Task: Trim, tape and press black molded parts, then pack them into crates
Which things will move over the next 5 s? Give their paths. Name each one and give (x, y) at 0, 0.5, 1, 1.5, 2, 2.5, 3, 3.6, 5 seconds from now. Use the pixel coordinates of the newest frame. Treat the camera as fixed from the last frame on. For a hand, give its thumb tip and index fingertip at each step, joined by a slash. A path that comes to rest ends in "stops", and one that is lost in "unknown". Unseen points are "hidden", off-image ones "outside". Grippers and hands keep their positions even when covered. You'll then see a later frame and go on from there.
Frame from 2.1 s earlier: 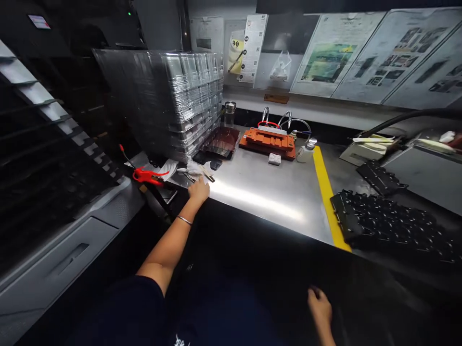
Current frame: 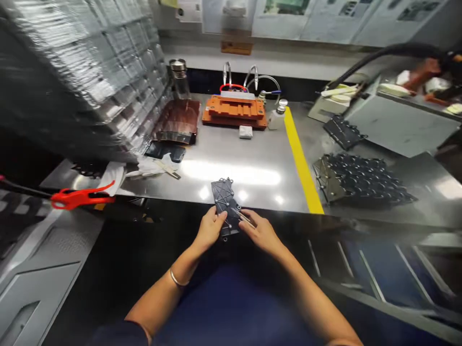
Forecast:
black molded plastic part: (226, 207) (227, 217) (226, 216) (225, 215) (224, 214) (225, 215) (227, 215) (225, 211) (222, 210)
slim metal trimming knife: (247, 220) (262, 195) (262, 192) (265, 195) (263, 194) (265, 199) (265, 206) (265, 196) (261, 202)
right hand: (242, 219)/(241, 210) (247, 191)/(246, 190) (242, 189)/(250, 192) (244, 191)/(250, 196) (242, 190)/(249, 194) (243, 193)/(249, 200) (241, 202)/(250, 207) (240, 200)/(249, 203) (242, 199)/(247, 205)

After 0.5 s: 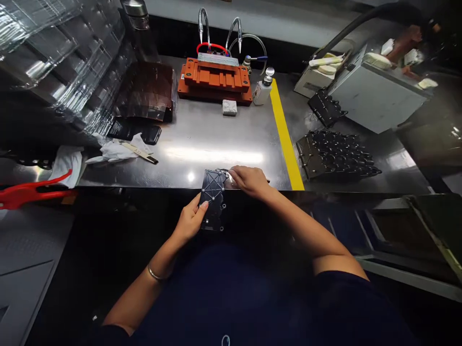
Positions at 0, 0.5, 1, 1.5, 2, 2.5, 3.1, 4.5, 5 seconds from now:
slim metal trimming knife: (247, 176) (248, 173) (250, 176) (248, 175) (250, 180) (250, 186) (250, 176) (246, 183) (245, 199)
right hand: (231, 173)/(230, 172) (227, 171)/(235, 173) (229, 173)/(235, 178) (226, 172)/(234, 176) (227, 176)/(234, 181) (226, 185)/(235, 189) (224, 183)/(234, 185) (227, 182)/(232, 187) (227, 186)/(231, 196)

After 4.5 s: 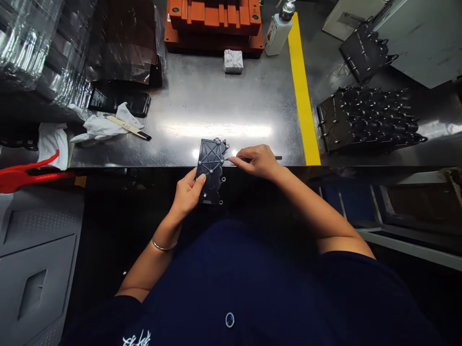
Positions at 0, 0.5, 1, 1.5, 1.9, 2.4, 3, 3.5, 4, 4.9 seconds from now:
black molded plastic part: (211, 171) (212, 171) (213, 172) (210, 209) (189, 213) (189, 218) (194, 231) (183, 208) (162, 218) (155, 212)
slim metal trimming knife: (253, 159) (251, 175) (249, 175) (236, 195) (230, 205) (217, 228) (228, 208) (226, 210) (213, 214) (221, 216)
left hand: (206, 175)/(209, 167) (208, 175)/(211, 168) (208, 178)/(213, 171) (192, 221)/(198, 211) (194, 225)/(193, 209) (190, 213)/(186, 201) (192, 226)/(190, 215) (187, 214)/(192, 203) (187, 210)/(164, 199) (173, 210)/(157, 197)
right hand: (230, 158)/(237, 163) (230, 163)/(236, 173) (230, 163)/(232, 172) (226, 208)/(222, 197) (217, 215)/(215, 202) (204, 229)/(200, 225) (217, 208)/(214, 205) (204, 217)/(206, 201) (204, 213)/(202, 212) (213, 218)/(208, 215)

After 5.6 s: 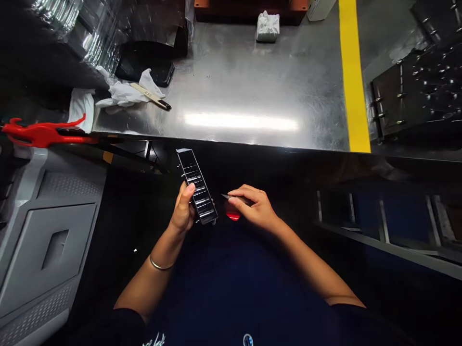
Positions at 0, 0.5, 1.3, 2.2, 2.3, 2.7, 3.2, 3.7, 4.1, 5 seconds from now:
black molded plastic part: (197, 186) (205, 190) (195, 219) (197, 223) (205, 221) (211, 217) (212, 198) (216, 204) (207, 202) (214, 215)
slim metal trimming knife: (240, 200) (238, 205) (259, 188) (251, 184) (252, 182) (256, 194) (258, 192) (260, 198) (256, 196) (256, 210)
left hand: (195, 184)/(200, 183) (203, 185)/(206, 180) (195, 208)/(210, 212) (198, 210)/(211, 232) (203, 210)/(218, 221) (213, 210)/(222, 198) (215, 213)/(197, 186) (215, 220)/(205, 191) (212, 213)/(191, 195) (209, 220)/(197, 205)
right hand: (230, 199)/(226, 197) (223, 210)/(219, 207) (242, 197)/(238, 194) (238, 185)/(233, 184) (242, 176)/(235, 179) (235, 185)/(230, 188) (231, 202)/(240, 198) (233, 213)/(247, 209) (245, 197)/(244, 206) (242, 219)/(261, 226)

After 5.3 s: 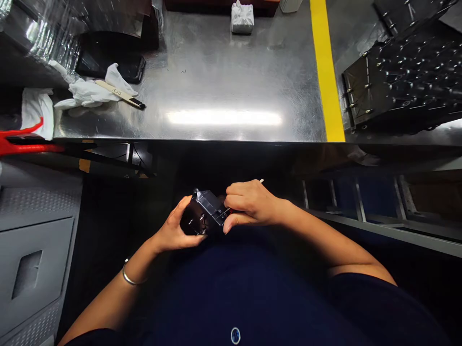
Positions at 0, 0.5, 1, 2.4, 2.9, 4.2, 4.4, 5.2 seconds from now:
black molded plastic part: (204, 212) (204, 208) (206, 178) (197, 200) (198, 206) (209, 198) (201, 191) (190, 198)
slim metal trimming knife: (243, 196) (243, 193) (242, 185) (236, 192) (240, 209) (256, 182) (238, 187) (241, 182)
left hand: (203, 232)/(198, 196) (205, 232)/(198, 193) (193, 197)/(177, 174) (195, 199)/(196, 197) (195, 216)/(201, 208) (189, 205)/(195, 210) (203, 204)/(205, 199) (194, 205)/(189, 208)
right hand: (223, 234)/(234, 212) (221, 220)/(238, 208) (221, 184)/(226, 190) (225, 191)/(223, 193) (225, 249)/(235, 229) (235, 198)/(233, 181) (221, 193)/(224, 184) (229, 183)/(229, 186)

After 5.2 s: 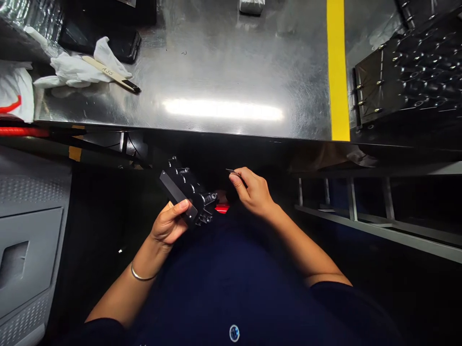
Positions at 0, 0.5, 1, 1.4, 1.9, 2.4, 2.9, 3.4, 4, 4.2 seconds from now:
black molded plastic part: (188, 192) (194, 195) (196, 197) (199, 202) (202, 204) (185, 188) (199, 195) (194, 193) (204, 212) (185, 194)
slim metal trimming knife: (243, 178) (236, 199) (238, 189) (248, 180) (247, 190) (230, 184) (233, 188) (237, 192) (245, 175) (235, 192)
left hand: (192, 200)/(186, 203) (194, 207)/(199, 201) (192, 198)/(193, 193) (190, 202)/(195, 194) (195, 206)/(200, 199) (182, 193)/(185, 179) (192, 196)/(194, 186) (191, 196)/(192, 187) (207, 212)/(204, 210) (189, 196)/(184, 199)
right hand: (230, 179)/(229, 181) (214, 217)/(231, 209) (227, 193)/(229, 199) (222, 193)/(232, 194) (229, 204)/(236, 209) (220, 183)/(213, 187) (233, 180)/(223, 187) (227, 193)/(220, 194) (239, 169)/(232, 174) (230, 189)/(222, 192)

